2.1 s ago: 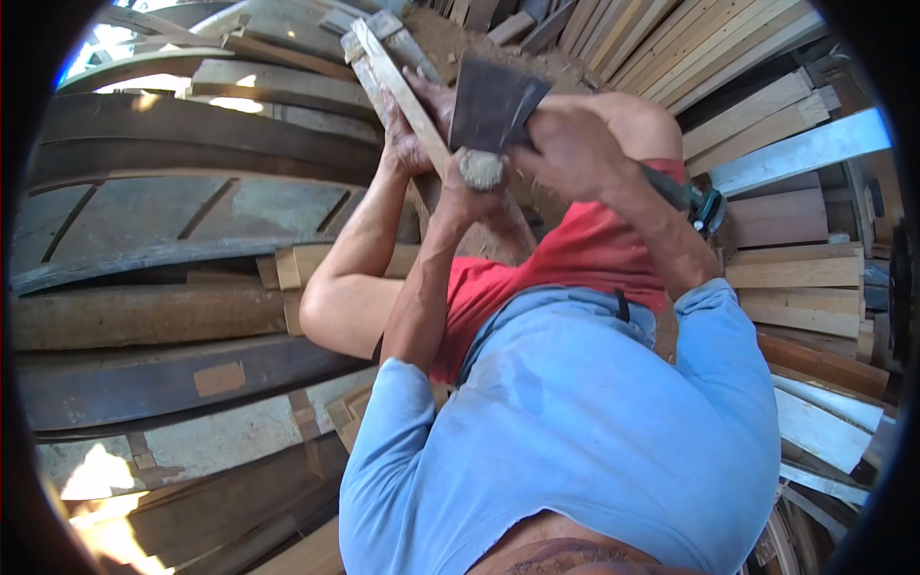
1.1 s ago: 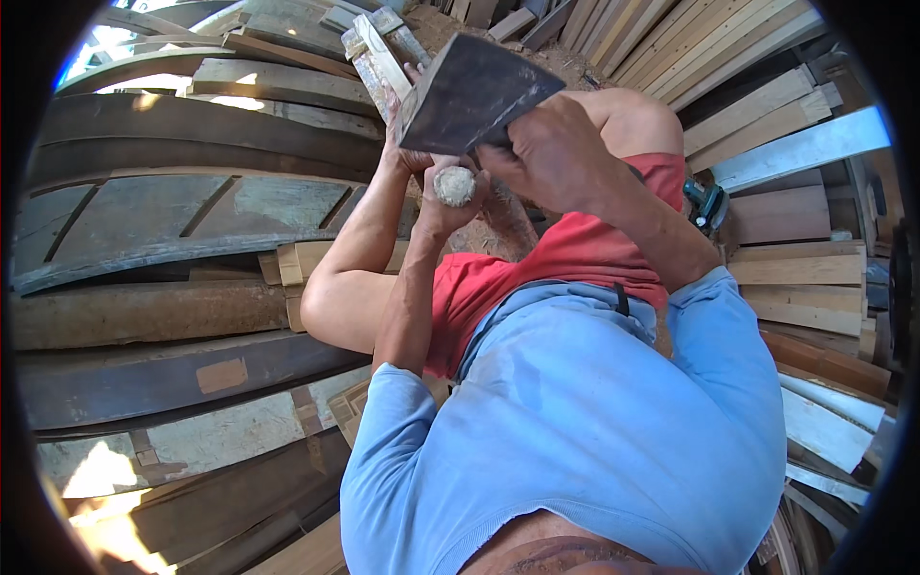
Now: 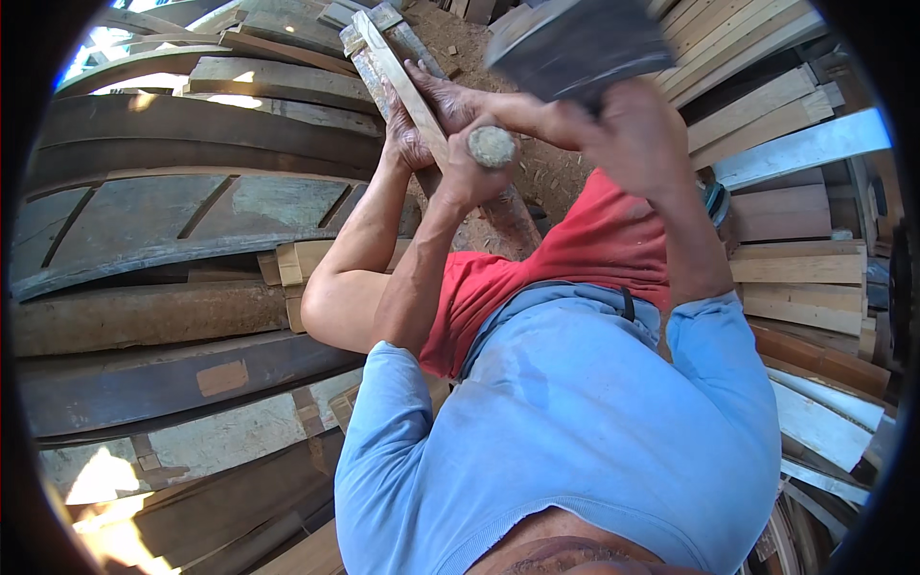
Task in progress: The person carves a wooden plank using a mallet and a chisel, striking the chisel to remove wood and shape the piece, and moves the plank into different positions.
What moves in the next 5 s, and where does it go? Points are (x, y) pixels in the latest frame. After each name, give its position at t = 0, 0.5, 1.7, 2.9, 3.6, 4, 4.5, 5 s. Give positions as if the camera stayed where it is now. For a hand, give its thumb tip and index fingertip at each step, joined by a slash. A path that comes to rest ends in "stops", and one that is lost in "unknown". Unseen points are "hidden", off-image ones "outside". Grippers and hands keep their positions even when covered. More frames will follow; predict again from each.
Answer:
dark hatchet-style mallet: (582, 60) (487, 119) (473, 142) (466, 150) (606, 54) (592, 64) (535, 87) (477, 136)
chisel with a frayed pale handle end: (490, 148) (469, 176) (461, 196) (446, 192) (463, 136) (451, 149) (453, 164) (453, 184)
left hand: (518, 147)/(506, 136) (500, 156)/(486, 152) (490, 183)/(480, 166) (483, 183)/(473, 167) (498, 128)/(482, 126) (487, 137)/(472, 140) (489, 148)/(473, 149) (492, 168)/(481, 153)
right hand: (568, 113)/(572, 99) (506, 143)/(510, 120) (496, 178)/(501, 157) (497, 175)/(505, 160) (576, 105)/(571, 75) (563, 121)/(552, 89) (526, 140)/(515, 113) (502, 157)/(505, 139)

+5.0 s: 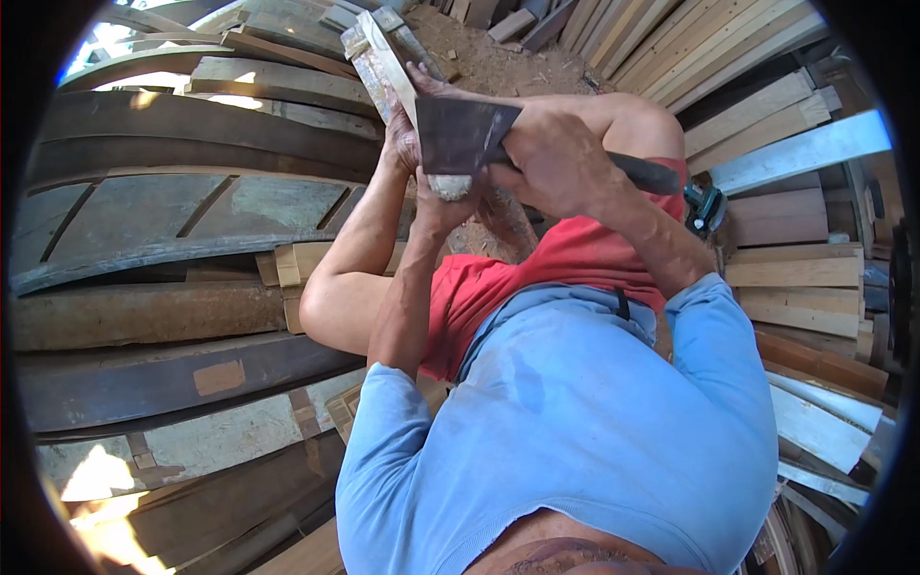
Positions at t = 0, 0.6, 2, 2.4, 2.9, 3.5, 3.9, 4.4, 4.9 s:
dark hatchet-style mallet: (474, 138) (473, 108) (461, 155) (500, 119) (545, 112) (464, 75) (428, 69) (399, 103) (447, 102)
chisel with a frayed pale handle end: (450, 187) (442, 183) (446, 201) (427, 129) (372, 190) (401, 198) (407, 204) (411, 186) (408, 181)
left hand: (489, 170)/(478, 156) (472, 169)/(467, 161) (479, 193)/(476, 178) (454, 120)/(442, 107) (399, 163)/(382, 171) (424, 182)/(410, 184) (431, 187)/(417, 189) (438, 174)/(426, 168) (434, 163)/(420, 164)
right hand: (500, 159)/(503, 141) (490, 159)/(490, 135) (483, 177)/(494, 163) (490, 173)/(483, 154) (521, 151)/(524, 155) (449, 136)/(447, 132) (402, 139)/(406, 143) (413, 162)/(400, 144) (459, 159)/(446, 143)

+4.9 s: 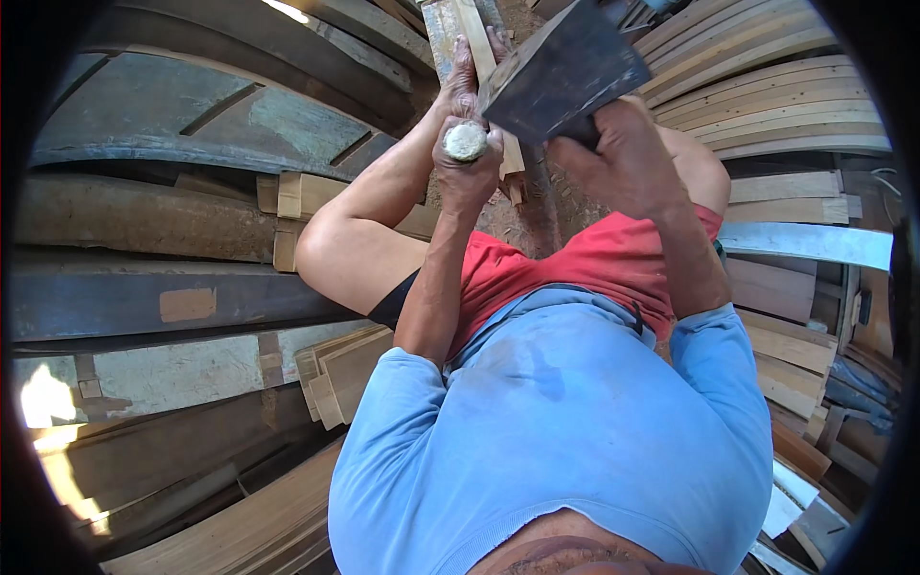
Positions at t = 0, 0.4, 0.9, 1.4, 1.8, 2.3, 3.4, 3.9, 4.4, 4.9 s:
dark hatchet-style mallet: (566, 83) (499, 90) (450, 98) (570, 30) (612, 28) (598, 55) (606, 125) (657, 139) (674, 154) (678, 151)
chisel with a frayed pale handle end: (466, 144) (456, 161) (447, 160) (503, 132) (518, 125) (484, 126) (597, 181) (646, 196) (657, 202) (657, 205)
left hand: (500, 135)/(484, 131) (491, 146)/(476, 147) (482, 149)/(469, 144) (529, 128)/(514, 123) (547, 126)/(534, 122) (516, 118)/(505, 108) (631, 223)/(642, 210) (512, 183)/(500, 161) (525, 185)/(518, 168) (543, 190)/(544, 191)
right hand: (557, 144)/(548, 123) (526, 124)/(520, 99) (491, 126)/(502, 107) (547, 95)/(556, 81) (580, 84)/(590, 79) (583, 106)/(578, 87) (600, 149)/(590, 147) (648, 163)/(620, 147) (662, 172)/(636, 151) (662, 172)/(640, 153)

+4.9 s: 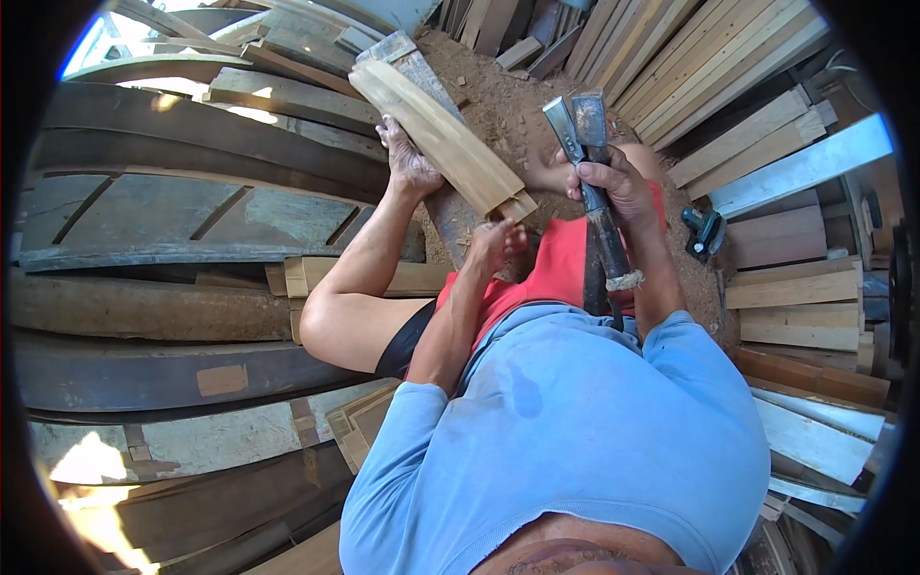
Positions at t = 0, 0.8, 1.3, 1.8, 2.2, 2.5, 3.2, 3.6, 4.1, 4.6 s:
dark hatchet-style mallet: (594, 141) (644, 141) (607, 199) (635, 236) (631, 252) (618, 251) (606, 236) (590, 208) (577, 184) (546, 60)
chisel with a frayed pale handle end: (592, 198) (626, 184) (604, 200) (631, 236) (627, 246) (616, 244) (599, 237) (583, 205) (539, 125) (464, 98)
light wooden plank with tenon ends: (443, 139) (452, 136) (452, 136) (452, 131) (468, 166) (468, 180) (460, 252) (466, 229) stops
left hand: (514, 220)/(516, 221) (229, 297)/(227, 288) (418, 186)/(434, 146) (465, 185)/(507, 138) (535, 186)/(527, 126) (514, 187)/(495, 136) (459, 225)/(459, 204) (518, 195)/(513, 168) (546, 136)/(548, 119) (463, 78)/(462, 78)
right hand: (582, 166)/(564, 157) (629, 149)/(614, 141) (596, 175)/(588, 171) (626, 213)/(621, 214) (623, 225)/(620, 226) (608, 222)/(606, 224) (591, 215)/(588, 219) (572, 182)/(570, 187) (557, 148)/(552, 163) (528, 67)/(531, 79)

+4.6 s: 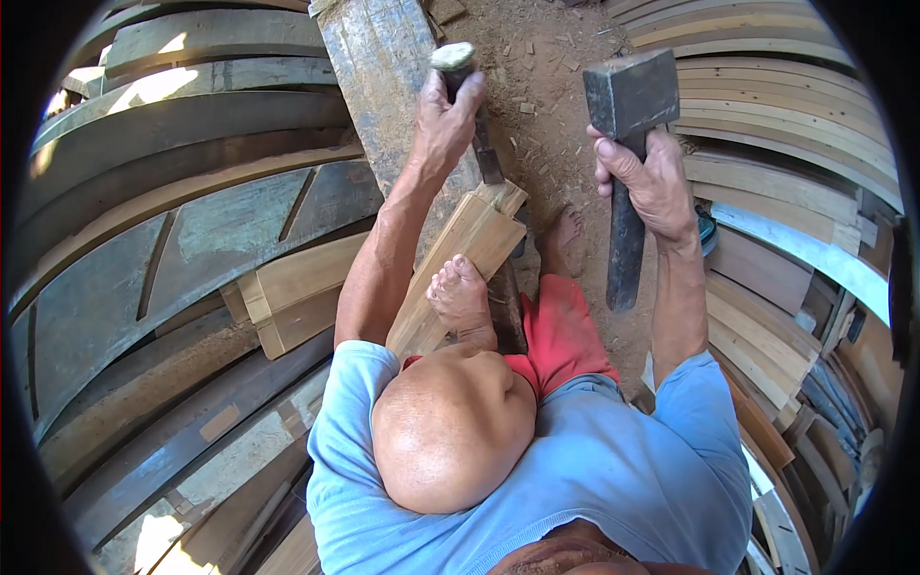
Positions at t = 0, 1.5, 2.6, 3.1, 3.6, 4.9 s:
dark hatchet-style mallet: (630, 129) (384, 58) (499, 37) (380, 45) (539, 61) hidden
chisel with a frayed pale handle end: (469, 108) (423, 138) (430, 141) (443, 137) (437, 139) (453, 141)
left hand: (474, 73)/(471, 65) (430, 103)/(430, 113) (433, 98)/(432, 111) (455, 100)/(450, 105) (439, 95)/(438, 111) (462, 100)/(456, 108)
right hand: (597, 143)/(590, 136) (423, 61)/(444, 38) (350, 12)/outside (416, 45)/(435, 22) (400, 29)/(426, 9) (407, 42)/(424, 18)

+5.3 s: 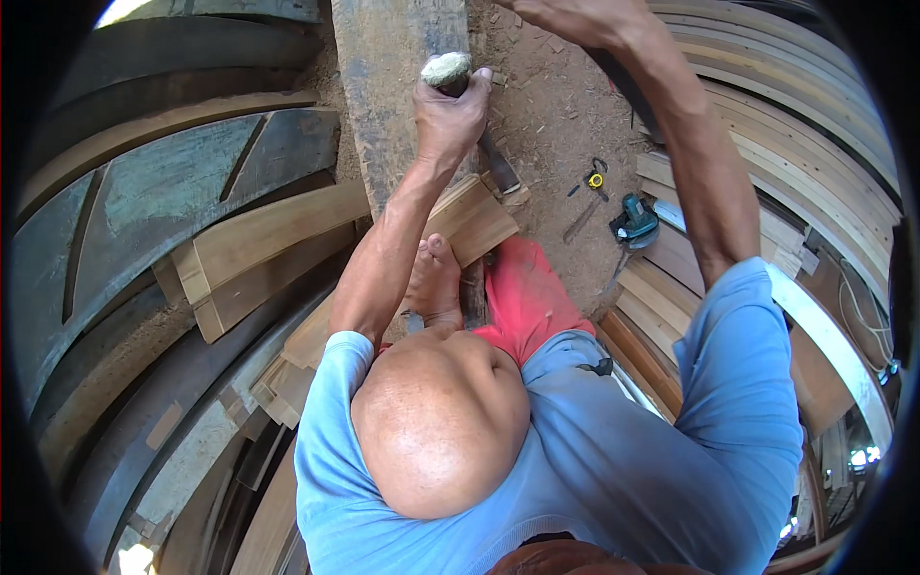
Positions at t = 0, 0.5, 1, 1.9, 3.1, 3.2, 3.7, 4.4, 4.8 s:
dark hatchet-style mallet: (621, 79) (641, 80) (578, 69) (534, 154) (715, 359) (735, 373) (691, 327) (710, 328) (662, 298)
chisel with a frayed pale handle end: (467, 115) (462, 112) (469, 95) (425, 167) (522, 179) (521, 187) (503, 163) (536, 208) (518, 164)
light wooden plank with tenon ends: (425, 250) (425, 250) (425, 250) (403, 266) (473, 331) stops
left hand: (488, 72)/(475, 83) (480, 65)/(470, 81) (518, 91)/(507, 78) (482, 177)/(484, 153) (561, 184)/(545, 176) (558, 192)/(544, 184) (547, 162)/(533, 148) (568, 216)/(564, 205) (563, 158)/(549, 150)
right hand: outside outside (554, 105)/(567, 103) (510, 175)/(514, 174) (685, 363)/(681, 345) (687, 365)/(692, 344) (638, 353)/(654, 329) (660, 342)/(663, 324) (615, 327)/(627, 304)

